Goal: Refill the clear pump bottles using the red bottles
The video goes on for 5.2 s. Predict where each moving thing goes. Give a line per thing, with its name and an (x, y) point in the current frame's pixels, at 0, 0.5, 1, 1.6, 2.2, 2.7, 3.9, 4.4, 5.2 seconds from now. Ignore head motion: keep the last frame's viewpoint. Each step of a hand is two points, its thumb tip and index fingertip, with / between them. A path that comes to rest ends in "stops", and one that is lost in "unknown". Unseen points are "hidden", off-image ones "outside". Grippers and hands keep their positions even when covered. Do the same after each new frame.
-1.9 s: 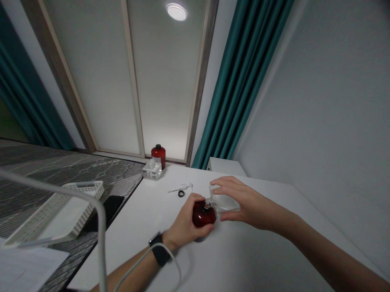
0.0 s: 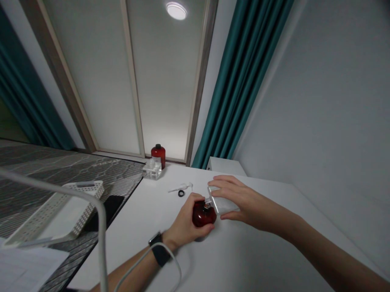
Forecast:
clear square bottle: (224, 201) (224, 201) (224, 201) (224, 201) (223, 201) (223, 201) (223, 201) (227, 198) (232, 200)
left hand: (211, 225)/(206, 202) (211, 225)/(206, 202) (211, 225)/(206, 202) (210, 225)/(206, 202) (210, 225)/(206, 202) (210, 225)/(206, 201) (211, 225)/(206, 202) (210, 225)/(206, 201) (212, 216)/(206, 194)
right hand: (220, 221)/(209, 200) (221, 220)/(209, 200) (222, 219)/(209, 201) (221, 218)/(208, 202) (223, 217)/(208, 201) (224, 216)/(208, 204) (224, 215)/(210, 202) (224, 211)/(215, 187) (228, 205)/(234, 190)

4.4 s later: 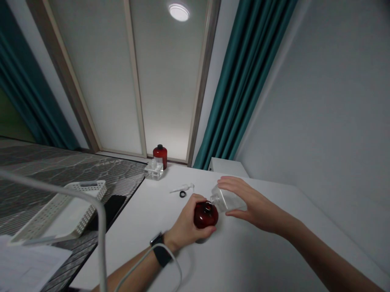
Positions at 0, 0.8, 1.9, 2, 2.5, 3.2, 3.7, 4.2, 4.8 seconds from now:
red bottle: (205, 218) (205, 210) (209, 199) stops
clear square bottle: (229, 200) (234, 202) (234, 201) (234, 201) (230, 179) (211, 170) (214, 169) stops
left hand: (212, 227)/(207, 202) (213, 218)/(207, 195) (208, 200)/(212, 184) (209, 202)/(213, 185) (206, 169)/(208, 168) (209, 170)/(209, 160) (211, 175)/(214, 158) (206, 178)/(209, 157) (207, 179)/(211, 159)
right hand: (226, 213)/(217, 188) (230, 206)/(236, 192) (231, 207)/(238, 193) (231, 206)/(238, 192) (227, 186)/(236, 172) (212, 181)/(214, 162) (218, 176)/(218, 159) stops

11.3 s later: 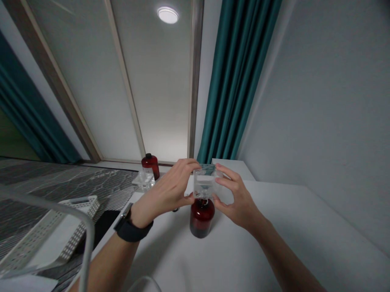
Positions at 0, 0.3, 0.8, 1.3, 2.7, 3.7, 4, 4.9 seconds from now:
right hand: (217, 193)/(214, 181) (217, 193)/(215, 181) (217, 193)/(214, 183) (218, 192)/(215, 186) (218, 192)/(213, 188) (220, 191)/(215, 189) (220, 191)/(215, 190) (217, 196)/(217, 179)

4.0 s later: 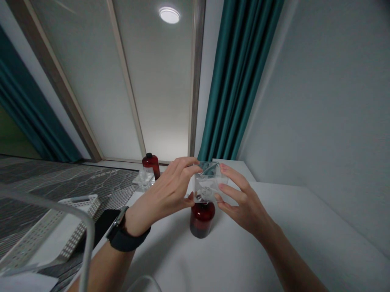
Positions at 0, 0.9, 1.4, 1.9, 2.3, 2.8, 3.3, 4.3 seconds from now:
clear square bottle: (209, 182) (210, 186) (214, 178) (230, 194) (233, 207) stops
left hand: (191, 187)/(204, 172) (195, 195)/(206, 170) (197, 185)/(203, 162) (196, 206)/(198, 189) (199, 227)/(194, 202) (183, 213)/(188, 203) (173, 196)/(175, 196) (175, 211)/(176, 203)
right hand: (221, 192)/(216, 190) (218, 196)/(217, 179) (218, 188)/(224, 174) (237, 195)/(239, 192) (242, 204)/(238, 203) (240, 202)/(238, 205) (243, 203)/(237, 202) (244, 214)/(239, 207)

